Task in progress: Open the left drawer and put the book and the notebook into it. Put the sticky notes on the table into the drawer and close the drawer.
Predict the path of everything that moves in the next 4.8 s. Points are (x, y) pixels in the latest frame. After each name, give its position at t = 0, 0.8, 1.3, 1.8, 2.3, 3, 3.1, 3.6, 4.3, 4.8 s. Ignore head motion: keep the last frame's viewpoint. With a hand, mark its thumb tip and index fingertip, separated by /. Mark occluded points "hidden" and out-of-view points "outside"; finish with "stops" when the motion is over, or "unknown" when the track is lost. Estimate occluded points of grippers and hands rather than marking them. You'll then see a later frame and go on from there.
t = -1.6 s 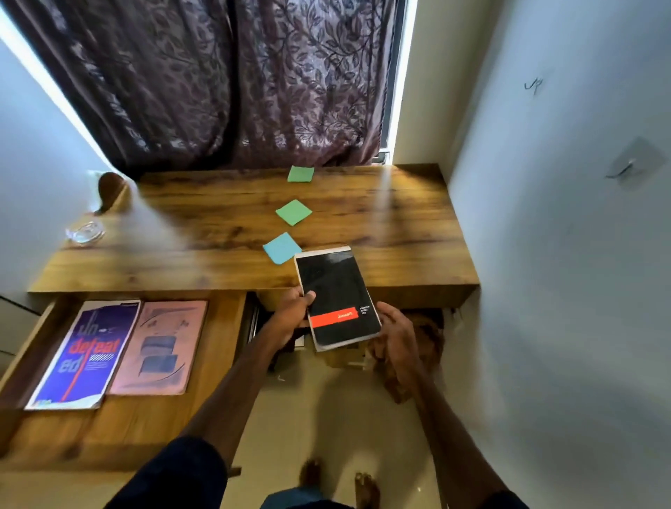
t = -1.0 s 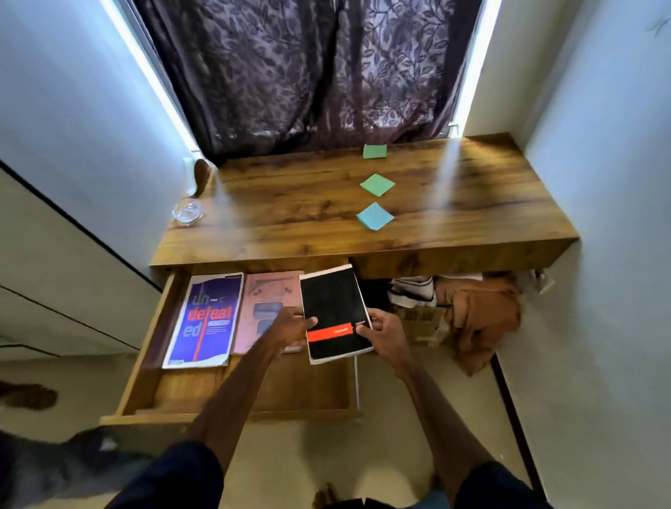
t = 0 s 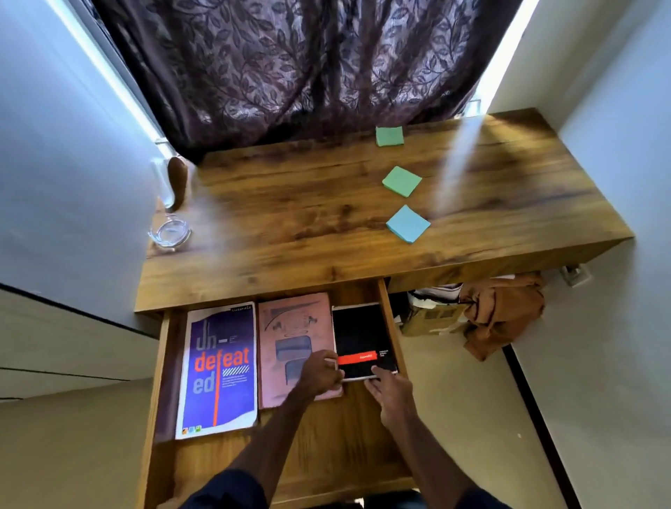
black notebook with red stripe: (363, 341) (358, 327) (352, 322) stops
blue sticky note pad: (408, 224) (408, 224) (408, 224) (408, 224) (408, 224) (415, 223) (411, 225) (390, 190) (409, 213) (444, 295)
green sticky note pad: (402, 180) (402, 180) (402, 180) (402, 180) (402, 180) (402, 180) (402, 180) (400, 179) (444, 210) (493, 282)
left hand: (342, 378)/(337, 366) (319, 377)/(330, 355) (325, 375)/(329, 362) (414, 346)/(419, 343) (483, 309)/(486, 308) (434, 216)/(396, 198) (429, 224)/(392, 197) (403, 182)/(396, 187) (413, 208)/(408, 216) (442, 305)/(436, 302)
right hand: (370, 373)/(374, 375) (349, 347)/(358, 351) (359, 360)/(361, 358) (441, 342)/(432, 337) (544, 317)/(530, 313) (473, 204)/(464, 208) (456, 193)/(450, 196) (404, 174)/(419, 162) (453, 207)/(453, 205) (509, 289)/(504, 284)

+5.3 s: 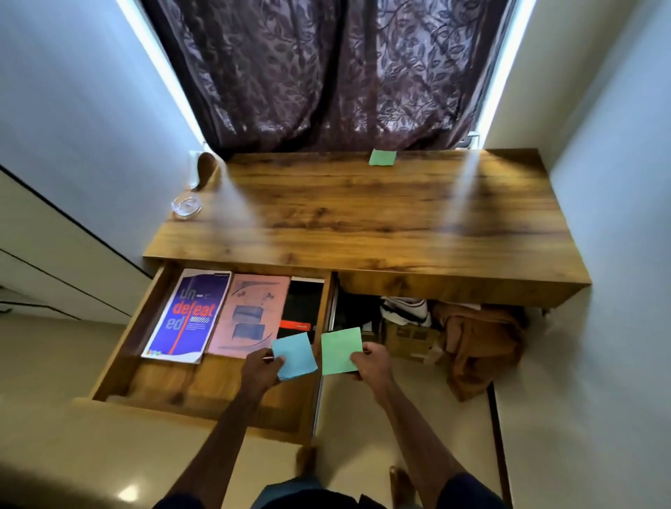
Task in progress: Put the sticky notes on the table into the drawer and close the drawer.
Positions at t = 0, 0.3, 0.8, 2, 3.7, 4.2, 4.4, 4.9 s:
blue sticky note pad: (295, 356) (259, 365) (241, 390) (233, 387) stops
green sticky note pad: (342, 351) (301, 352) (274, 380) (278, 388) stops
green sticky note pad: (383, 157) (383, 157) (383, 157) (383, 157) (383, 157) (385, 168) (387, 172) (389, 183)
left hand: (285, 359)/(279, 354) (245, 365)/(242, 363) (226, 384)/(225, 379) (267, 371)/(260, 358) (372, 203)/(357, 184) unknown
right hand: (354, 356)/(352, 352) (307, 356)/(310, 351) (271, 383)/(282, 381) (286, 373)/(286, 364) (402, 187)/(402, 182) unknown

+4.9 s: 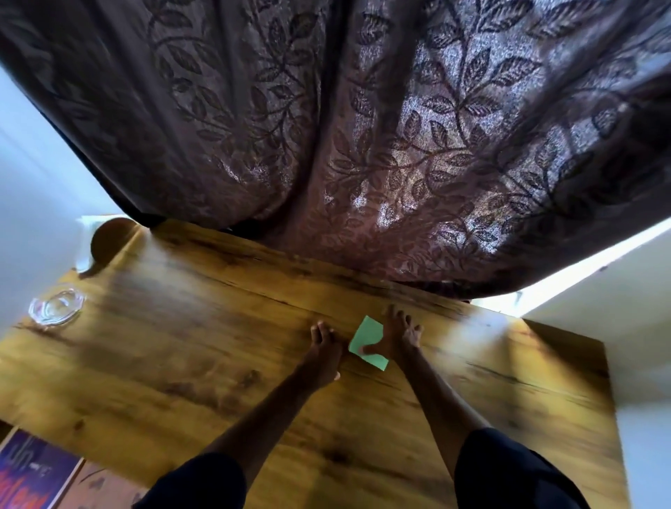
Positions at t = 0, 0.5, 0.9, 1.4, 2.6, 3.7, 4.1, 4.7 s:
green sticky note pad: (371, 342) (391, 408) outside outside outside outside outside outside
left hand: (341, 369)/(333, 328) (345, 382)/(333, 347) outside outside outside outside outside outside
right hand: (359, 352)/(389, 312) (402, 419)/(411, 405) outside outside outside outside outside outside

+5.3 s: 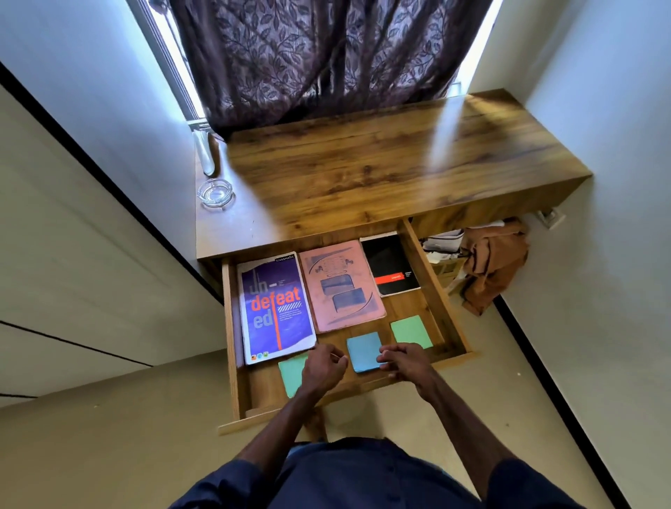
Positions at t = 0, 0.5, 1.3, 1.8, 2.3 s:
wooden drawer: (338, 318) (339, 318) (331, 278) (322, 254) (313, 253)
left hand: (347, 358)/(343, 361) (361, 388)/(359, 399) (329, 320)/(316, 337) (309, 252)/(301, 272) (298, 218)/(298, 233)
right hand: (381, 357)/(381, 353) (406, 364)/(407, 367) (394, 294)/(398, 304) (362, 242)/(366, 259) (350, 206)/(355, 233)

